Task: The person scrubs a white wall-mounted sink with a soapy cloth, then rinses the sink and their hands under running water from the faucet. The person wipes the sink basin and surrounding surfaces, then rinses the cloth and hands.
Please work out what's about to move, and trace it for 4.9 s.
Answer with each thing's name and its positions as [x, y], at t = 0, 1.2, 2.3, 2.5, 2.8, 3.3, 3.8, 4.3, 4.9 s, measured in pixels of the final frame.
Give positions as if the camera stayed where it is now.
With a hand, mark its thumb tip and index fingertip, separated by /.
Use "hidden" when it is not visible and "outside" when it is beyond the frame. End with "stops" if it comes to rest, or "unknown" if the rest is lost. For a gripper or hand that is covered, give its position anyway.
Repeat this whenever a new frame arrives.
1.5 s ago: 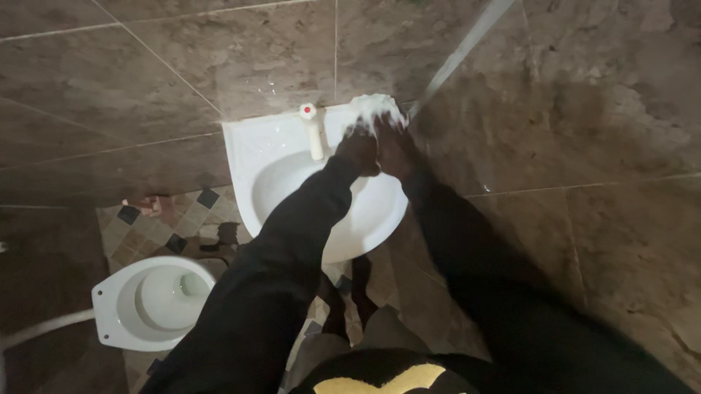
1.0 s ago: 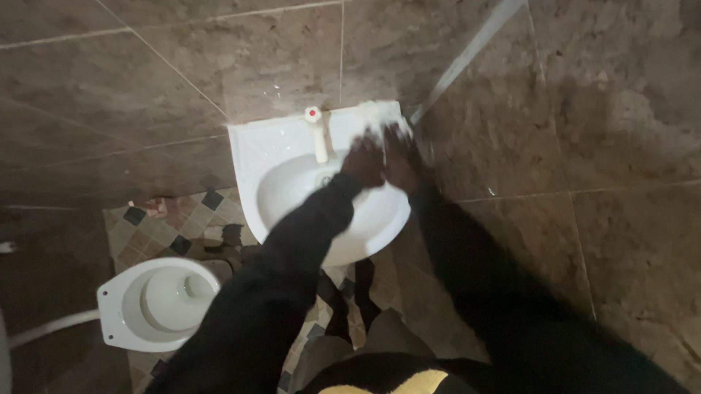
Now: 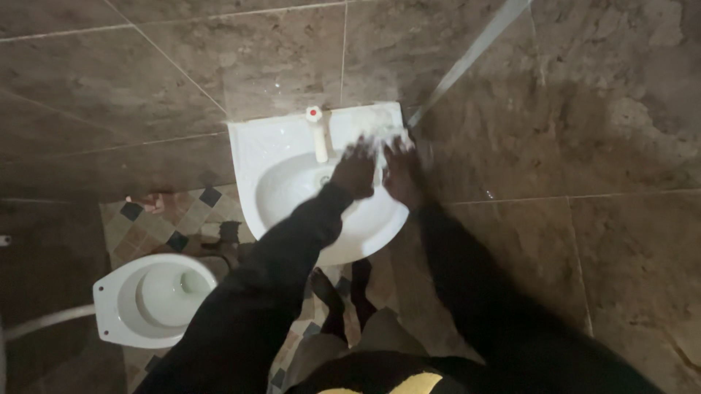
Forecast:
white soapy cloth: [382, 135] [367, 115] [383, 140] [375, 113] [378, 133] [374, 118] [375, 122] [378, 134] [385, 151]
left hand: [369, 190]/[373, 148] [365, 166]/[363, 134] [382, 190]/[380, 154] [373, 164]/[373, 129] [375, 182]/[375, 145] [375, 164]/[375, 131] [376, 169]/[376, 135] [382, 177]/[378, 143] [387, 192]/[382, 169]
right hand: [388, 172]/[387, 147] [378, 150]/[375, 124] [385, 178]/[390, 149] [379, 155]/[380, 129] [381, 169]/[384, 145] [378, 156]/[382, 131] [377, 165]/[382, 135] [381, 174]/[386, 145] [384, 186]/[389, 160]

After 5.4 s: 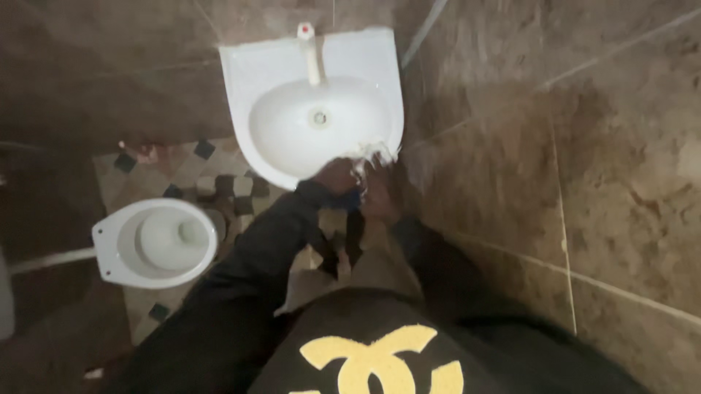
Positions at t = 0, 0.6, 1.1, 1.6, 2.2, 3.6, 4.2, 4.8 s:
white soapy cloth: [370, 159] [388, 150] [390, 102] [385, 137] [390, 87] [350, 164] [299, 171] [323, 170]
left hand: [358, 178]/[352, 174] [379, 190]/[382, 169] [389, 142]/[380, 138] [374, 167]/[377, 143] [393, 127]/[384, 120] [345, 190]/[338, 181] [305, 195]/[293, 185] [315, 191]/[313, 186]
right hand: [368, 187]/[367, 168] [387, 194]/[389, 169] [390, 132]/[390, 111] [378, 166]/[380, 147] [389, 119]/[391, 94] [358, 190]/[353, 173] [308, 194]/[305, 167] [334, 194]/[329, 169]

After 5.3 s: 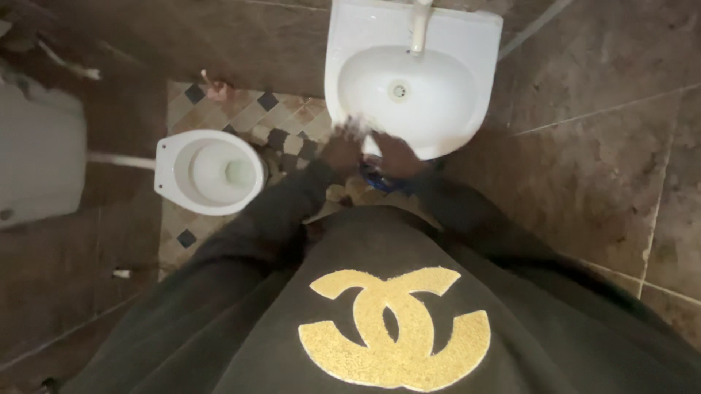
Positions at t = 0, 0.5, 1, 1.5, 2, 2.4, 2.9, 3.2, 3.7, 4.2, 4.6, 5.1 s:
white soapy cloth: [366, 134] [404, 150] [402, 135] [371, 121] [426, 109] [402, 127] [367, 118] [438, 120] [405, 128] [376, 123] [422, 117] [427, 127]
left hand: [363, 162]/[364, 126] [372, 150]/[369, 119] [366, 129]/[339, 86] [371, 133]/[338, 78] [364, 132]/[340, 83] [362, 134]/[342, 92] [360, 132]/[344, 91] [368, 135]/[349, 77] [367, 136]/[341, 85] [373, 134]/[343, 74] [374, 139]/[350, 75] [368, 137]/[345, 86]
right hand: [367, 159]/[373, 132] [418, 153]/[427, 150] [401, 143]/[399, 132] [381, 127]/[368, 111] [415, 128]/[408, 115] [408, 138]/[401, 133] [389, 130]/[373, 119] [430, 134]/[424, 131] [413, 137]/[402, 134] [385, 134]/[376, 120] [409, 134]/[406, 123] [435, 137]/[424, 136]

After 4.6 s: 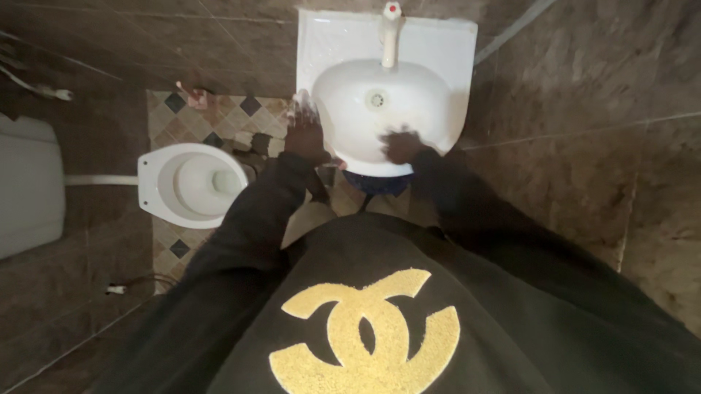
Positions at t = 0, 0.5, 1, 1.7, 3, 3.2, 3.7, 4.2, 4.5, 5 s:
white soapy cloth: [396, 131] [402, 146] [369, 157] [385, 153] [414, 116] [414, 118] [348, 134] [397, 92] [362, 111] [375, 95]
left hand: [343, 168]/[315, 102] [339, 162]/[312, 111] [336, 159]/[321, 131] [334, 152]/[313, 119] [344, 113]/[317, 73] [339, 108]/[316, 72] [340, 112]/[312, 79] [331, 102]/[309, 74] [333, 104]/[315, 68] [337, 104]/[316, 67]
right hand: [384, 151]/[381, 138] [410, 153]/[400, 152] [383, 162]/[374, 158] [395, 158]/[379, 157] [401, 120]/[407, 129] [401, 123]/[407, 131] [349, 141]/[345, 129] [381, 124]/[384, 100] [362, 131]/[362, 111] [359, 123]/[370, 103]

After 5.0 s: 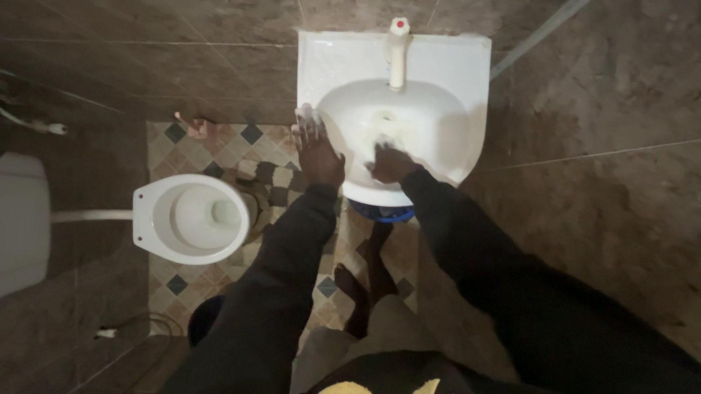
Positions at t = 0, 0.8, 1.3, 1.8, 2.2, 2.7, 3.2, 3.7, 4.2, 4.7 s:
white soapy cloth: [383, 137] [400, 114] [406, 125] [398, 189] [388, 199] [445, 226] hidden hidden hidden hidden
left hand: [339, 150]/[313, 110] [339, 151]/[315, 112] [339, 149]/[315, 111] [334, 149]/[311, 113] [331, 144]/[305, 111] [336, 166]/[308, 122] [333, 169]/[310, 134] [363, 67]/[394, 75] [375, 56]/[426, 42] [346, 66]/[431, 54]
right hand: [366, 165]/[378, 141] [375, 148]/[381, 121] [384, 158]/[388, 133] [394, 179]/[392, 176] [372, 184]/[371, 179] [404, 175]/[405, 171] [421, 160]/[415, 153] [400, 114]/[390, 88] [401, 122]/[420, 71] [396, 127]/[406, 75]

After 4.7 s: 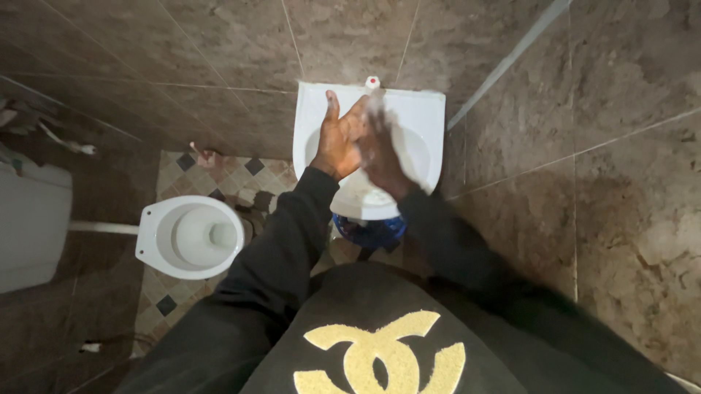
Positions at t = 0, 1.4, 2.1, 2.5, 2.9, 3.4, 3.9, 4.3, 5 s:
left hand: [326, 96]/[376, 95] [322, 103]/[370, 107] [341, 110]/[379, 118] [335, 106]/[377, 109] [330, 114]/[366, 113] [385, 137]/[373, 97] [388, 119]/[368, 84] [394, 124]/[376, 84] [391, 132]/[371, 88]
right hand: [357, 138]/[363, 107] [350, 129]/[361, 91] [376, 122]/[386, 92] [349, 143]/[353, 109] [395, 123]/[398, 99] [385, 131]/[361, 122] [394, 115]/[366, 105] [402, 103]/[369, 93] [401, 108]/[364, 99]

